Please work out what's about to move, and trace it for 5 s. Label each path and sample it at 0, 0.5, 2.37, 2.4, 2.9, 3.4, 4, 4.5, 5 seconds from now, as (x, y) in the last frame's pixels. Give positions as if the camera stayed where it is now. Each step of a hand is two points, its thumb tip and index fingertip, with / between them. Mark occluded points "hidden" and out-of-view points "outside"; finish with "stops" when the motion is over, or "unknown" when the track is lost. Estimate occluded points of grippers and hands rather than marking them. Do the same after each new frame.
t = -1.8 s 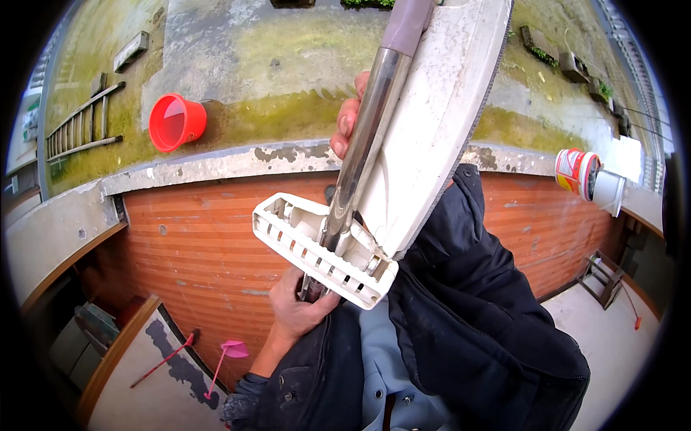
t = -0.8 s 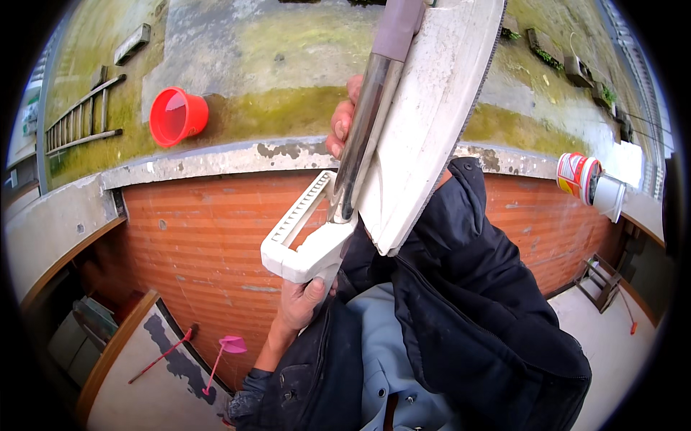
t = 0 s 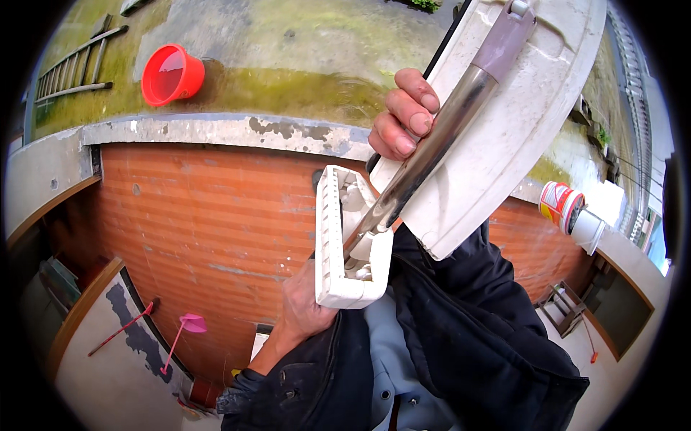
flat mop with white wringer and grey pad: (383, 210) (384, 202) (339, 171) (337, 171) (341, 174) (343, 175) (343, 180) (364, 162) (416, 164)
left hand: (348, 285)/(337, 259) (338, 279)/(335, 259) (323, 245)/(316, 234) (320, 244)/(319, 237) (310, 225)/(330, 243) (308, 223)/(330, 243) (307, 224)/(329, 246) (338, 233)/(332, 226) (338, 311)/(324, 278)
right hand: (439, 119)/(434, 103) (436, 102)/(434, 86) (407, 76)/(359, 66) (406, 74)/(363, 63) (395, 69)/(391, 54) (388, 78)/(397, 62) (389, 90)/(391, 67) (471, 78)/(403, 46) (477, 77)/(458, 49)

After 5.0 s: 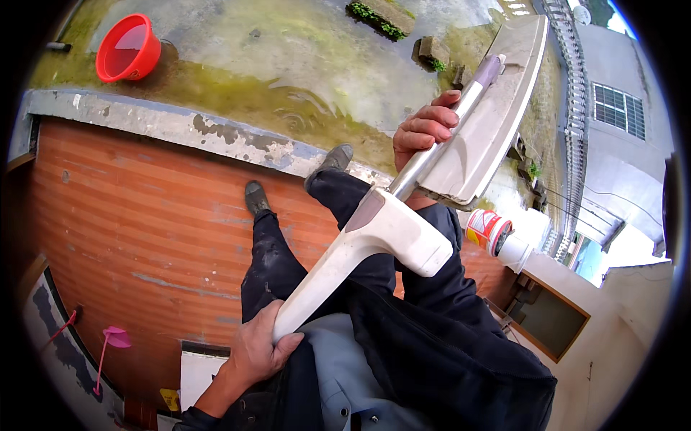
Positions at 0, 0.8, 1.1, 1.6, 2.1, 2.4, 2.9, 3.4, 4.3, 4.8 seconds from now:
flat mop with white wringer and grey pad: (399, 190) (350, 207) (334, 210) (329, 217) (321, 223) (317, 225) (322, 216) (329, 209) (317, 219) (300, 203)
left hand: (302, 336)/(282, 301) (272, 332)/(257, 310) (265, 330)/(252, 309) (260, 332)/(250, 308) (249, 328)/(252, 308) (242, 318)/(256, 309) (245, 306)/(267, 321) (247, 299)/(273, 319) (238, 302)/(242, 323) (238, 302)/(238, 320)
right hand: (464, 118)/(457, 90) (440, 140)/(413, 102) (444, 144)/(395, 98) (453, 152)/(389, 98) (446, 153)/(378, 102) (450, 152)/(381, 100) (421, 121)/(384, 89) (422, 112)/(390, 82) (421, 126)/(375, 95) (417, 121)/(330, 84)

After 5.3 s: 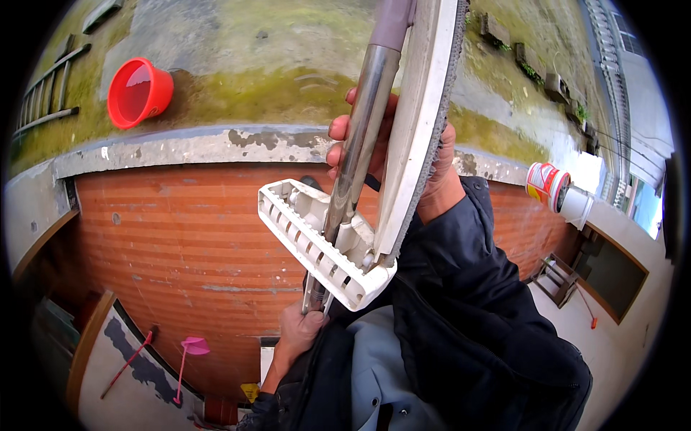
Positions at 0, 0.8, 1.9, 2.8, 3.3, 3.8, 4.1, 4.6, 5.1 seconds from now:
flat mop with white wringer and grey pad: (343, 205) (358, 167) (370, 116) (358, 142) (351, 146) (339, 153) (337, 164) (334, 176) (315, 167)
left hand: (317, 312)/(323, 315) (345, 293)/(331, 299) (355, 298)/(355, 291) (341, 305)/(330, 299) (340, 306)/(328, 305) (337, 302)/(325, 307) (335, 308)/(322, 310) (331, 314)/(317, 308) (326, 300)/(311, 298)
right hand: (440, 103)/(345, 92) (425, 87)/(398, 97) (419, 84)/(400, 86) (404, 89)/(380, 93) (395, 84)/(368, 94) (413, 70)/(380, 97) (437, 57)/(404, 79) (431, 34)/(407, 60) (381, 88)/(396, 124)

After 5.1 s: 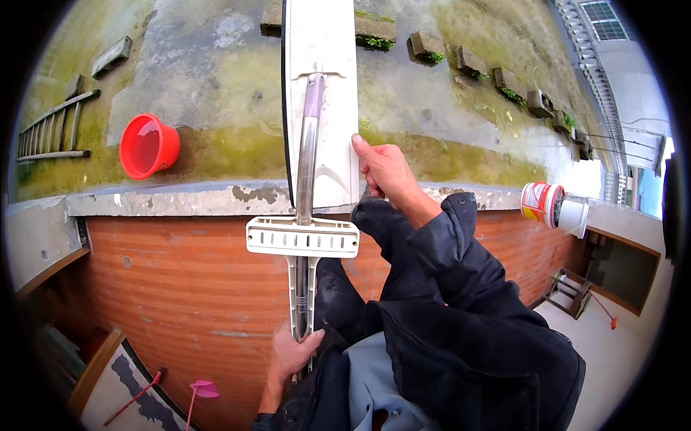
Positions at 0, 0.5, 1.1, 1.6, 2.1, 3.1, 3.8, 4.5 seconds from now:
flat mop with white wringer and grey pad: (303, 218) (301, 221) (307, 251) (306, 266) (304, 273) (295, 243) (300, 266) (295, 259)
left hand: (322, 332)/(309, 331) (320, 332)/(307, 328) (317, 345)/(302, 336) (304, 350)/(292, 348) (290, 344)/(277, 343) (301, 345)/(286, 343) (293, 353)/(278, 351) (288, 351)/(275, 352)
right hand: (351, 147)/(368, 175) (359, 117)/(328, 163) (350, 43)/(354, 68) (387, 20)/(389, 30) (445, 6)/(431, 8) (362, 153)/(359, 148) (408, 47)/(364, 68) (378, 58)/(368, 49)

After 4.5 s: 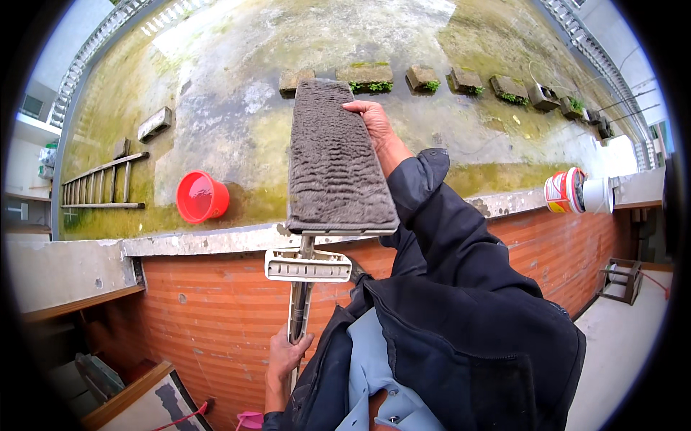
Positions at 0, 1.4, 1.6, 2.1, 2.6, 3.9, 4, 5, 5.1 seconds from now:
flat mop with white wringer and grey pad: (307, 248) (319, 246) (320, 247) (318, 242) (318, 230) (327, 227) stops
left hand: (311, 337)/(302, 339) (329, 329)/(316, 328) (330, 328)/(316, 327) (329, 325)/(315, 326) (330, 318)/(317, 321) (336, 320)/(323, 318) (336, 320)/(323, 319) (344, 319)/(328, 319) (344, 319)/(328, 320)
right hand: (340, 106)/(332, 102) (338, 122)/(330, 109) (340, 121)/(329, 110) (341, 129)/(329, 127) (345, 122)/(327, 144) (358, 125)/(351, 141) (356, 126)/(351, 141) (343, 136)/(365, 125) (344, 137)/(367, 125)

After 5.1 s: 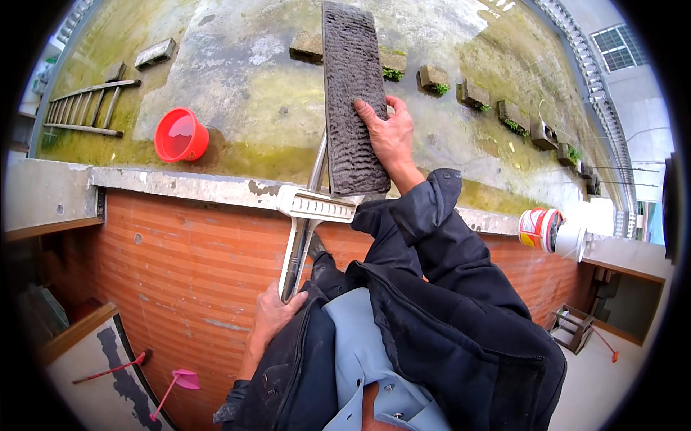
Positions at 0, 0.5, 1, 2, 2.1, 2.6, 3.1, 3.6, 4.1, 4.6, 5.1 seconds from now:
left hand: (305, 293)/(287, 290) (306, 294)/(291, 288) (306, 296)/(295, 285) (302, 296)/(286, 294) (301, 296)/(284, 294) (297, 291)/(282, 288) (298, 282)/(284, 282) (300, 282)/(286, 281) (297, 285)/(282, 284) (292, 282)/(277, 285) (285, 284)/(273, 285)
right hand: (359, 104)/(382, 101) (360, 105)/(382, 103) (358, 106)/(382, 103) (362, 102)/(353, 112) (363, 102)/(353, 109) (386, 107)/(378, 103) (385, 156)/(372, 150) (384, 154)/(388, 133) (448, 106)/(439, 120) (443, 99)/(425, 97) (381, 74)/(351, 93)

